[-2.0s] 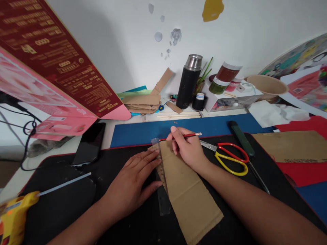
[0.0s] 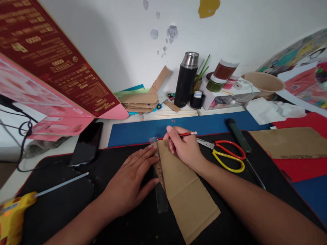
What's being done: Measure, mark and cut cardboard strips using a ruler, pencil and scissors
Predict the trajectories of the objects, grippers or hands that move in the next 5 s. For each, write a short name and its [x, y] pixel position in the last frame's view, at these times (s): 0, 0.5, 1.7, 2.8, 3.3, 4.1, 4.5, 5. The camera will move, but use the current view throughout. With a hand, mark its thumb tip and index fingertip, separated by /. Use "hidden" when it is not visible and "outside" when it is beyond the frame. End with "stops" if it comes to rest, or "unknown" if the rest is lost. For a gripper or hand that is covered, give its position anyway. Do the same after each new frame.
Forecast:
red pencil: [178, 136] [178, 137] [178, 144] [177, 145] [178, 148] [181, 152] [182, 153] [184, 153]
right hand: [166, 125]/[165, 140] [167, 125]/[166, 140] [167, 136]/[165, 147] [165, 136]/[164, 148] [167, 139]/[167, 153] [168, 143]/[168, 159] stops

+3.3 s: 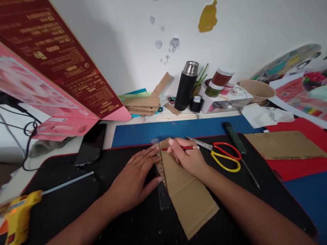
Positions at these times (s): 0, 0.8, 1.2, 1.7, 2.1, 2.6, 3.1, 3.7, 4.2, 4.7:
red pencil: [180, 148] [182, 152] [183, 153] [185, 153] [185, 145] [185, 145] [185, 147] [184, 140] [187, 136] [191, 138]
clear plastic ruler: [160, 174] [161, 173] [161, 174] [161, 173] [154, 178] [151, 180] [160, 182] [168, 175] [167, 175] [168, 172]
brown cardboard strip: [184, 184] [184, 184] [184, 184] [184, 184] [184, 184] [177, 187] [175, 187] stops
left hand: [159, 176]/[162, 161] [159, 176]/[162, 161] [159, 176]/[162, 160] [159, 176]/[162, 161] [157, 171]/[158, 159] [146, 162]/[148, 159] [156, 182]/[166, 178] [165, 188]/[172, 173] [170, 196]/[180, 174] [182, 195]/[188, 174]
right hand: [170, 140]/[169, 153] [170, 143]/[170, 159] [170, 144]/[171, 160] [172, 143]/[172, 159] [178, 134]/[174, 149] [179, 132]/[173, 147] [178, 134]/[173, 148] [177, 128]/[173, 142] [180, 124]/[175, 138] [182, 127]/[178, 141]

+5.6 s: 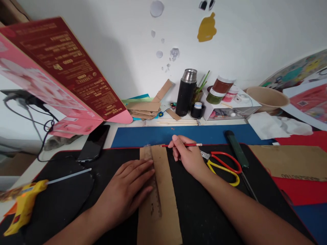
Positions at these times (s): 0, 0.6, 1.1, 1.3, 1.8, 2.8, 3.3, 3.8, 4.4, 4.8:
clear plastic ruler: [152, 181] [157, 181] [159, 179] [162, 177] stops
left hand: [149, 184]/[156, 171] [151, 180]/[158, 166] [151, 179]/[158, 164] stops
right hand: [172, 135]/[170, 148] [172, 134]/[169, 148] [171, 135]/[168, 148] [170, 135]/[168, 149] [169, 138]/[167, 150] stops

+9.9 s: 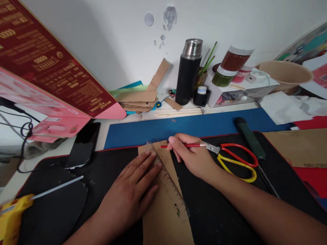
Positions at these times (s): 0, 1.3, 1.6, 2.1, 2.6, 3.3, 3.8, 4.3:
red pencil: [183, 146] [178, 147] [174, 148] [173, 148] [176, 151] [183, 156] [185, 157] [187, 152]
right hand: [169, 137]/[169, 151] [166, 140]/[165, 152] [163, 142]/[160, 153] [162, 143]/[158, 152] [164, 144]/[162, 155] [168, 144]/[168, 164] [169, 146]/[170, 167] [175, 139]/[171, 158]

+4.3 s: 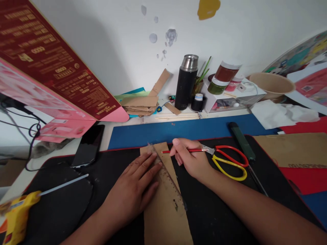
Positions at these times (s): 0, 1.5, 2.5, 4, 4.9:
red pencil: [185, 151] [177, 146] [179, 146] [179, 146] [185, 144]
clear plastic ruler: [165, 178] [167, 186] [167, 190] [163, 188] [161, 185]
brown cardboard strip: [165, 196] [175, 196] stops
left hand: [155, 181]/[163, 164] [154, 189]/[162, 182] [157, 186]/[164, 177] [158, 185]/[166, 170] [156, 179]/[163, 164]
right hand: [174, 139]/[171, 157] [169, 142]/[165, 147] [170, 139]/[166, 145] [170, 139]/[166, 147] [176, 132]/[172, 144]

